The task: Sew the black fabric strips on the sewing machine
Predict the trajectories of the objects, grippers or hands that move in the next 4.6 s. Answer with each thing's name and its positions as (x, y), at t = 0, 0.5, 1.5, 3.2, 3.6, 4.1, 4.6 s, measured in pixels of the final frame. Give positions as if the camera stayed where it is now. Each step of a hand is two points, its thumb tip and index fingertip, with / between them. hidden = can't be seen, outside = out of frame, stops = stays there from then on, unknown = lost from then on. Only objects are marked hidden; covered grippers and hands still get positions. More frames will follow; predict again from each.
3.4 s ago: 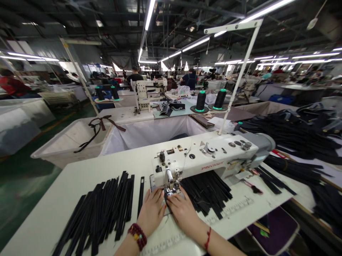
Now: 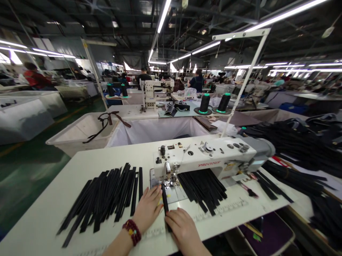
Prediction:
black fabric strip: (166, 205) (165, 204) (165, 197) hidden (151, 218) (165, 206) (165, 202)
right hand: (170, 224)/(163, 220) (170, 221)/(163, 216) (167, 221)/(164, 213) (171, 226)/(164, 221) (165, 239)/(155, 232) (173, 224)/(166, 220) (177, 222)/(166, 213)

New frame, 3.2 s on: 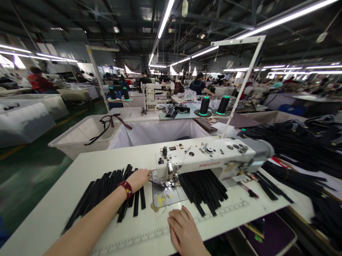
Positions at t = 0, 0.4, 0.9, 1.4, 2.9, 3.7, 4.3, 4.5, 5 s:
black fabric strip: hidden (153, 218) (168, 207) (167, 202) (167, 197) (165, 188) (164, 183) (164, 181) (161, 183)
right hand: (173, 226)/(167, 221) (167, 239)/(158, 231) (175, 224)/(169, 220) (179, 222)/(168, 214) (173, 217)/(170, 214) (170, 194)/(167, 194) (176, 222)/(169, 216) (177, 228)/(170, 221) (192, 210)/(189, 205)

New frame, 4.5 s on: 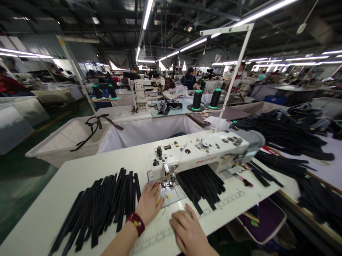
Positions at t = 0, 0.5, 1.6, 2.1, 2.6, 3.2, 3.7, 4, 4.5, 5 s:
black fabric strip: (161, 182) (159, 185) (141, 187) stops
black fabric strip: hidden hidden (197, 211) (176, 246) (164, 241) (168, 221) (166, 207) (166, 206) (167, 204) (169, 209)
left hand: (161, 198)/(163, 187) (156, 190)/(161, 186) (173, 223)/(180, 208) (168, 231)/(171, 225) (150, 224)/(158, 218) (162, 212)/(169, 204) (161, 207)/(164, 196) (161, 205)/(165, 195) (160, 203)/(165, 193) (162, 210)/(166, 198)
right hand: (178, 230)/(170, 224) (191, 209)/(188, 203) (215, 219)/(209, 214) outside (218, 251)/outside (182, 244)/(168, 237) (174, 226)/(166, 222) (176, 228)/(166, 221) (173, 224)/(165, 219) (175, 241)/(170, 230)

